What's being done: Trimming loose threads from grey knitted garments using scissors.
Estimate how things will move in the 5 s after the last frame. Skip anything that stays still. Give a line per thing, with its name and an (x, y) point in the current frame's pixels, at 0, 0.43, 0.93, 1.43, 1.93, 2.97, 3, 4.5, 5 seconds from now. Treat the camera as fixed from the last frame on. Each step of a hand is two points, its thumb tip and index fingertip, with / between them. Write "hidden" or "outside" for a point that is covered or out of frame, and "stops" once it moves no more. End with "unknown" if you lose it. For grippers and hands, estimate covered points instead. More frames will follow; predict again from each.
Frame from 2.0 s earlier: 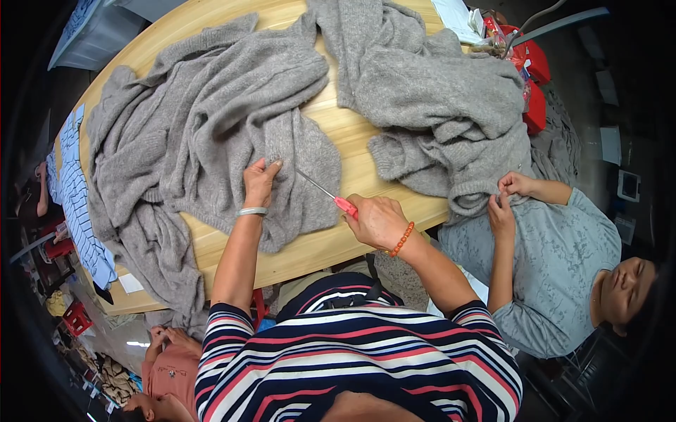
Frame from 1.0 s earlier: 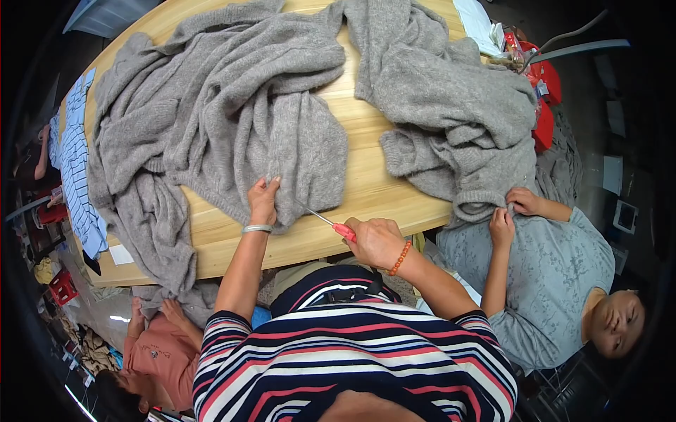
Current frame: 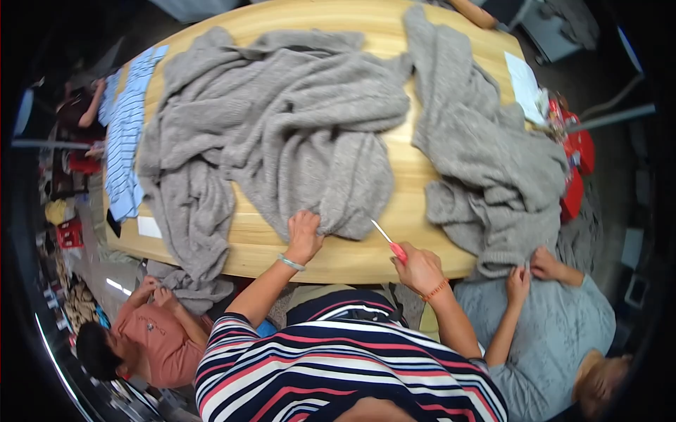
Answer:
red-handled scissors: (392, 244) (398, 240) (400, 233) (387, 225) (390, 225) (461, 236) (462, 236) (345, 196) (454, 192)
grey knitted cardigan: (327, 142) (324, 136) (339, 139) (184, 76) (180, 119) stops
grey knitted cardigan: (449, 84) (449, 84) (449, 84) (449, 84) (449, 84) (459, 76) (455, 74) (359, 142) (353, 151)
left hand: (320, 233)/(318, 218) (289, 183)/(270, 159) (304, 168)/(310, 162) (108, 129)/(113, 120) (258, 155)/(251, 132) (486, 126)/(500, 109) (482, 123)/(495, 112) (286, 240)/(272, 220) (253, 213)/(255, 210)
right hand: (395, 260)/(401, 251) (396, 256)/(403, 250) (394, 250)/(403, 242) (386, 243)/(396, 236) (387, 244)/(397, 237) (457, 245)/(463, 238) (458, 246)/(464, 239) (350, 217)/(359, 195) (443, 212)/(447, 203)

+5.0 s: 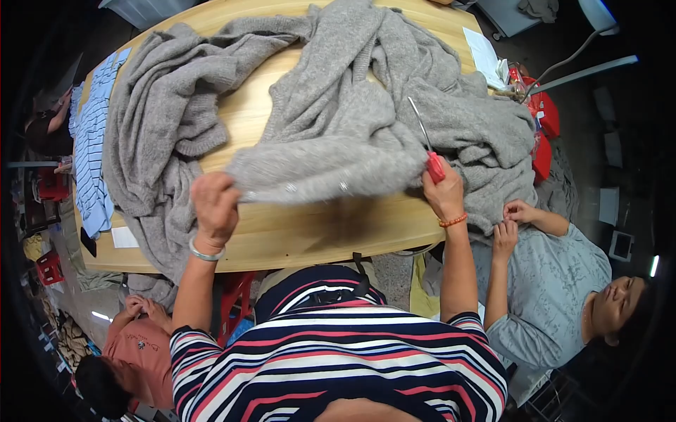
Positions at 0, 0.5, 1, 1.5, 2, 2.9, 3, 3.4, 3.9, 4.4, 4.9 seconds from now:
red-handled scissors: (431, 152) (382, 230) (329, 241) (331, 236) (354, 251) (384, 255) (386, 248) (388, 221) (397, 202) (377, 242) (379, 242)
grey knitted cardigan: (327, 121) (339, 151) (328, 140) (329, 147) (332, 150) (336, 140) (336, 142) (334, 133) (339, 125) (349, 146) (351, 148)
left hand: (231, 195)/(234, 190) (309, 232)/(310, 209) (298, 211)/(294, 179) (293, 203)/(293, 178) (323, 235)/(319, 209) (340, 249)/(339, 222) (336, 231)/(335, 213) (274, 107)/(257, 97) (282, 97)/(280, 87) (329, 195)/(331, 191) (329, 199)/(329, 192)
right hand: (423, 172)/(426, 163) (384, 243)/(388, 235) (339, 254)/(347, 250) (343, 249)/(351, 245) (365, 261)/(371, 255) (390, 269)/(394, 260) (393, 263)/(397, 255) (389, 237)/(394, 229) (394, 219)/(400, 211) (385, 254)/(389, 246) (386, 257)/(390, 248)

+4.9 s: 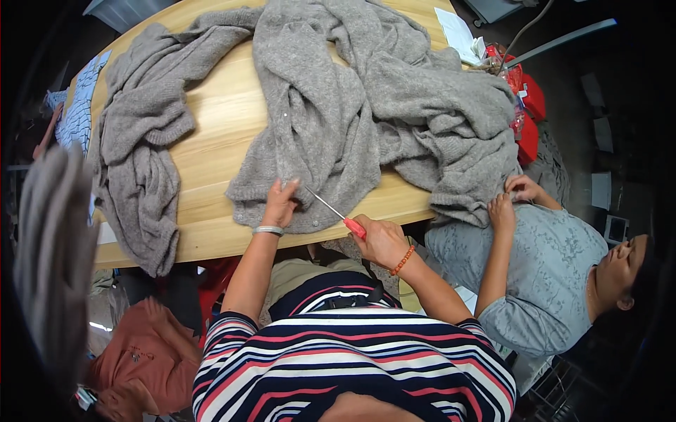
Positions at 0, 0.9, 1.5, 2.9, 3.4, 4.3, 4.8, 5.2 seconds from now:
red-handled scissors: (345, 219) (324, 192) (322, 178) (330, 199) (360, 208) (422, 238) (418, 257) (403, 247)
grey knitted cardigan: (314, 127) (310, 123) (313, 123) (304, 127) (301, 127) (514, 144) (481, 140) (462, 123)
grey knitted cardigan: (382, 32) (382, 32) (382, 32) (382, 32) (382, 32) (382, 32) (382, 32) (369, 30)
left hand: (294, 180)/(295, 173) (279, 146)/(278, 142) (278, 134)/(277, 130) (276, 147)/(277, 139) (304, 213)/(299, 169) (520, 48)/(527, 42) (494, 86)/(497, 60) (336, 77)/(329, 63)
right hand: (354, 235)/(358, 226) (337, 211)/(344, 205) (333, 194)/(341, 190) (341, 214)/(349, 211) (366, 225)/(371, 220) (418, 250)/(422, 245) (413, 268)/(416, 267) (398, 258)/(401, 255)

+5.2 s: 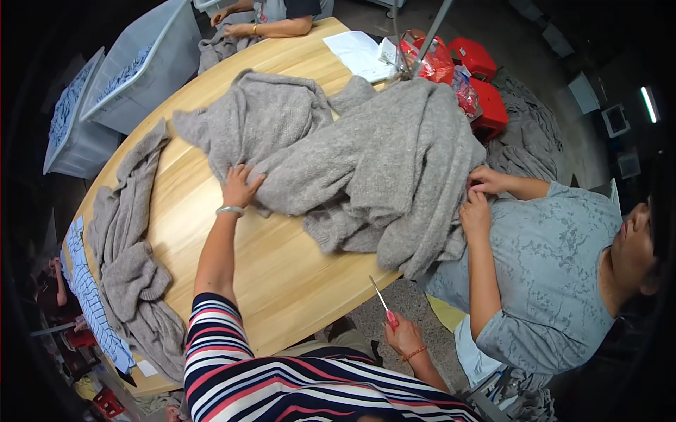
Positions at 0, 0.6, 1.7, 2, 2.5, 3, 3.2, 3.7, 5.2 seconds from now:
red-handled scissors: (388, 311) (349, 299) (339, 305) (322, 302) (312, 306) (299, 314) (292, 305) (284, 305) (336, 289)
grey knitted cardigan: (264, 121) (213, 230) (219, 248) (220, 245) (219, 243) (221, 241) (219, 241) (219, 238) (217, 251)
left hand: (261, 181)/(251, 169) (211, 295)/(201, 280) (289, 285)/(271, 265) (285, 286)/(265, 266) (258, 288)/(240, 275) (255, 287)/(241, 270) (256, 288)/(241, 270) (251, 272)/(237, 255) (226, 301)/(219, 299)
right hand: (385, 325)/(390, 318) (354, 312)/(357, 302) (349, 317)/(354, 310) (335, 315)/(342, 308) (324, 317)/(327, 308) (313, 322)/(319, 316) (305, 316)/(310, 308) (297, 313)/(306, 306) (342, 302)/(347, 294)

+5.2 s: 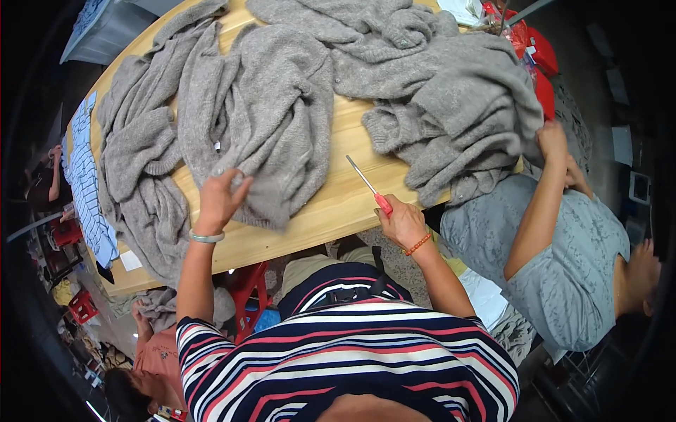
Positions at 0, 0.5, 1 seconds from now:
red-handled scissors: (377, 195) (408, 176) (265, 174)
left hand: (251, 182)/(243, 178) (312, 202)/(300, 186) (203, 214)/(201, 208)
right hand: (379, 210)/(385, 204) (401, 193)/(403, 182) (276, 188)/(274, 174)

